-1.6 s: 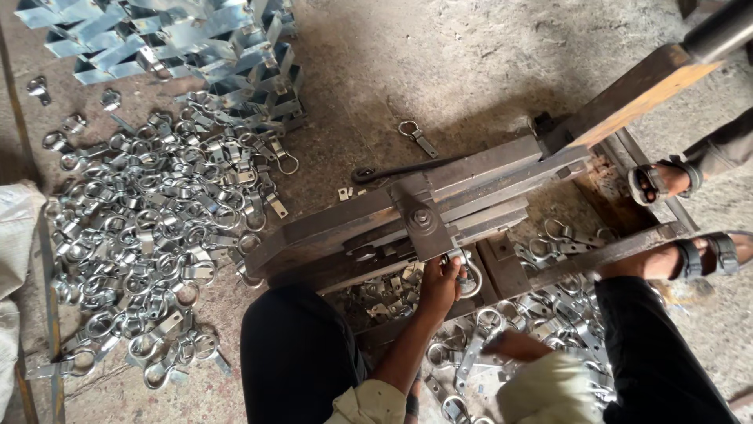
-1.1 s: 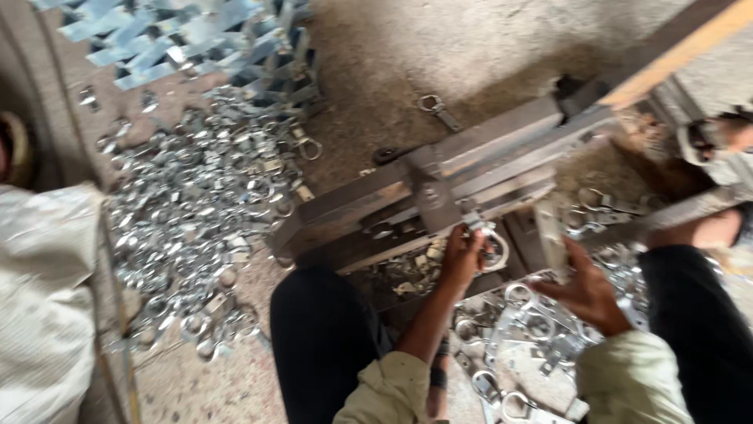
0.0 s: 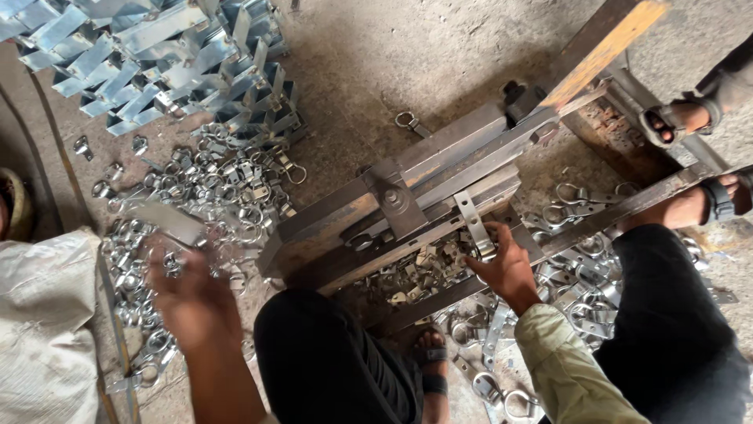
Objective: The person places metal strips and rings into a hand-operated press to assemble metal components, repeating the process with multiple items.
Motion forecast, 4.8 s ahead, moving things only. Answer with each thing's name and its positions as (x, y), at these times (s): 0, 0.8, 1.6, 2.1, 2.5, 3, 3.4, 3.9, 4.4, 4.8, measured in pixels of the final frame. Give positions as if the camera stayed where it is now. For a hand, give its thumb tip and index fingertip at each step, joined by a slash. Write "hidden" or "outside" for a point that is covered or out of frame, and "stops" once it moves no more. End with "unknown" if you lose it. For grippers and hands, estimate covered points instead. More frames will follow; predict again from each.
metal strip with ring: (478, 233) (455, 250) (461, 253) (476, 246) (473, 240) (448, 242) (448, 240) (452, 239) (453, 268) (235, 242)
metal strip with ring: hidden hidden hidden (494, 357) (526, 306) (520, 302) (537, 244) (512, 237) (491, 235) (479, 234)
left hand: (207, 263)/(197, 244) (463, 263)/(460, 257) (466, 261)/(461, 253) (478, 259)/(471, 246) (474, 251)/(478, 242) (444, 241)/(446, 233) (445, 237)/(448, 234) (450, 235)/(451, 235) (465, 269)/(457, 272) (265, 249)/(284, 261)
right hand: (462, 260)/(484, 226) (454, 270)/(461, 235) (489, 311)/(480, 299) (516, 360)/(518, 341) (539, 324)/(553, 322) (529, 320)/(544, 317) (547, 276)/(543, 268) (494, 273)/(504, 245) (481, 273)/(491, 229) (471, 276)/(481, 228)

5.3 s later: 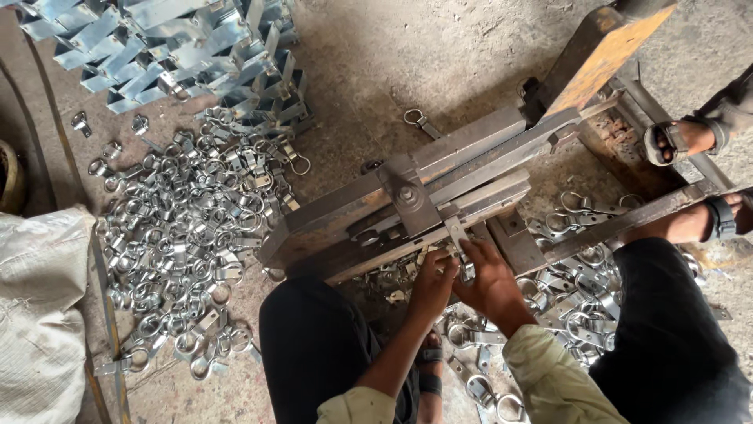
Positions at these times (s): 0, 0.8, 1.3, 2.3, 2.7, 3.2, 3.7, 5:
metal strip with ring: (460, 245) (465, 254) (455, 243) (467, 231) (455, 227) (452, 235) (450, 234) hidden
metal strip with ring: hidden hidden (508, 293) (498, 240) (486, 233) (482, 234) (520, 242) (480, 233)
left hand: (457, 261)/(450, 255) (465, 250)/(465, 248) (461, 251)/(460, 247) (469, 239)/(472, 237) (455, 234)/(458, 230) (450, 238)/(453, 234) (445, 230)/(450, 232) (250, 236)/(259, 226)
right hand: (452, 272)/(462, 237) (493, 314)/(502, 305) (502, 302)/(512, 286) (490, 270)/(483, 237) (478, 254)/(474, 229) (476, 254)/(472, 236) (510, 241)/(504, 225) (466, 254)/(486, 226)

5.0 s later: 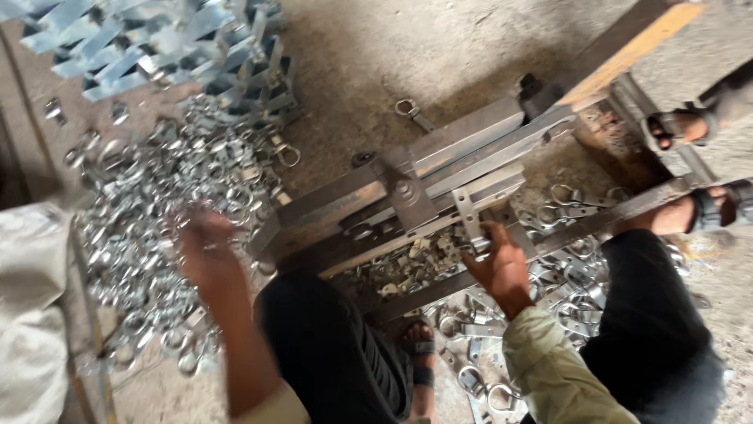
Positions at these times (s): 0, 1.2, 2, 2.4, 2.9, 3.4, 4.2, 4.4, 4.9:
metal strip with ring: (474, 230) (464, 251) (462, 242) (467, 246) (467, 234) (456, 238) (459, 233) (452, 232) (450, 230)
metal strip with ring: hidden hidden (464, 317) (491, 309) (496, 260) (481, 257) (565, 236) (555, 236) (539, 222)
left hand: (237, 239)/(246, 228) (464, 252)/(466, 249) (467, 252)/(467, 249) (466, 255)/(467, 252) (466, 248)/(462, 238) (450, 239)/(448, 229) (451, 231)/(453, 225) stops
right hand: (460, 252)/(480, 223) (492, 309)/(495, 299) (451, 313)/(472, 311) (529, 278)/(521, 279) (484, 270)/(493, 248) (470, 271)/(478, 251) (562, 243)/(571, 243) (551, 245)/(559, 244) (526, 239)/(529, 236)

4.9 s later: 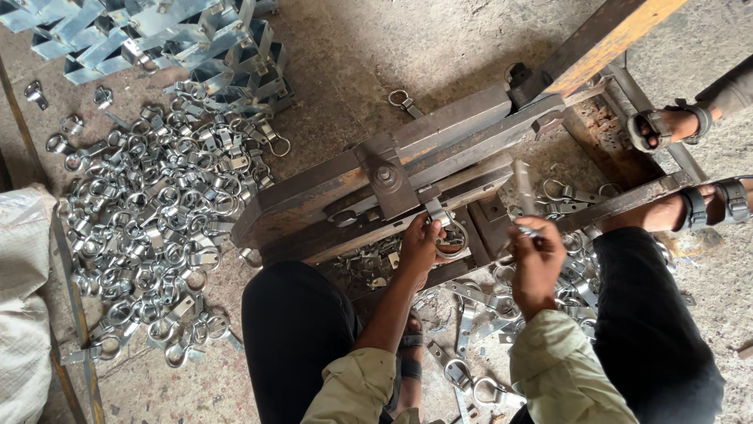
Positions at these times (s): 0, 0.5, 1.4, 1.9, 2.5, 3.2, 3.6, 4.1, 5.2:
metal strip with ring: (441, 220) (440, 222) (407, 273) hidden hidden hidden hidden hidden hidden
metal strip with ring: (528, 212) (484, 217) (467, 222) (453, 225) (440, 234) (448, 234) (448, 232) (457, 218) (437, 217)
metal strip with ring: hidden hidden hidden hidden hidden (483, 290) (508, 276) (496, 228) (482, 208)
left hand: (437, 220)/(440, 216) (436, 222)/(435, 214) (388, 292)/(397, 271) (377, 263)/(384, 254) (443, 243)/(440, 234) (448, 236)/(444, 235) (449, 233)/(445, 229) (452, 230)/(452, 221) (435, 221)/(436, 215)
right hand: (516, 229)/(519, 226) (475, 243)/(478, 229) (451, 247)/(469, 210) (439, 247)/(456, 211) (461, 257)/(458, 228) (481, 320)/(481, 310) (511, 295)/(507, 278) (472, 249)/(473, 238) (456, 227)/(459, 219)

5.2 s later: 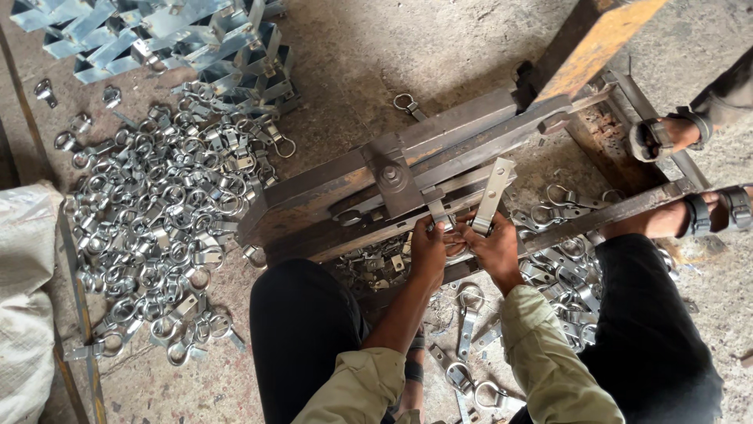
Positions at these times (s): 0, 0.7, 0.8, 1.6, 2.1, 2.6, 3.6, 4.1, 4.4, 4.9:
metal strip with ring: (442, 219) (445, 218) (445, 217) (440, 261) (144, 172) hidden hidden hidden hidden hidden
metal strip with ring: (488, 210) (497, 208) (498, 208) (481, 214) (458, 222) (446, 226) (451, 222) (449, 222) (442, 225) (438, 223)
metal strip with ring: (468, 318) (468, 318) (468, 318) (468, 318) (468, 318) (468, 318) hidden hidden (487, 324) (538, 228)
left hand: (441, 222)/(441, 217) (443, 216)/(441, 214) (444, 216)/(440, 214) (441, 277)/(435, 266) (176, 228)/(149, 210) (439, 245)/(428, 238) (460, 233)/(448, 220) (449, 224)/(449, 217) (441, 224)/(433, 213) (439, 219)/(438, 213)
right hand: (462, 228)/(465, 220) (474, 228)/(489, 209) (478, 230)/(496, 205) (470, 237)/(484, 208) (448, 243)/(461, 214) (439, 243)/(453, 212) (463, 305)/(451, 295) (465, 331)/(472, 325) (496, 327)/(497, 326) (524, 257)/(525, 243)

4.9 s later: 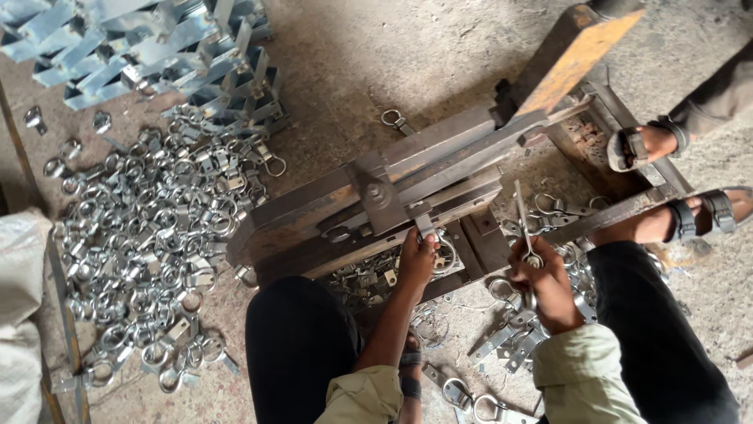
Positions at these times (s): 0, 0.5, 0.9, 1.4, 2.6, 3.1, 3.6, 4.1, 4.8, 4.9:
metal strip with ring: (431, 238) (425, 235) (375, 276) hidden hidden hidden hidden hidden hidden hidden
metal strip with ring: (527, 241) (495, 246) (470, 235) (447, 239) (444, 245) (445, 246) (454, 229) (435, 239) (431, 234) (427, 234)
metal strip with ring: (448, 385) (448, 385) (448, 385) (448, 385) (448, 385) (451, 374) (453, 362) (477, 310) (503, 259) (500, 254)
left hand: (432, 234)/(431, 227) (429, 234)/(427, 229) (365, 288)/(367, 278) (425, 287)/(424, 279) (447, 255)/(444, 248) (449, 254)/(447, 242) (460, 244)/(450, 231) (439, 242)/(432, 228) (429, 234)/(427, 229) (428, 236)/(425, 230)
right hand: (515, 270)/(516, 256) (478, 266)/(483, 250) (453, 260)/(472, 233) (434, 262)/(454, 224) (458, 333)/(463, 316) (431, 373)/(437, 348) (438, 353)/(447, 349) (479, 331)/(485, 322) (498, 291)/(507, 272) (487, 276)/(497, 257)

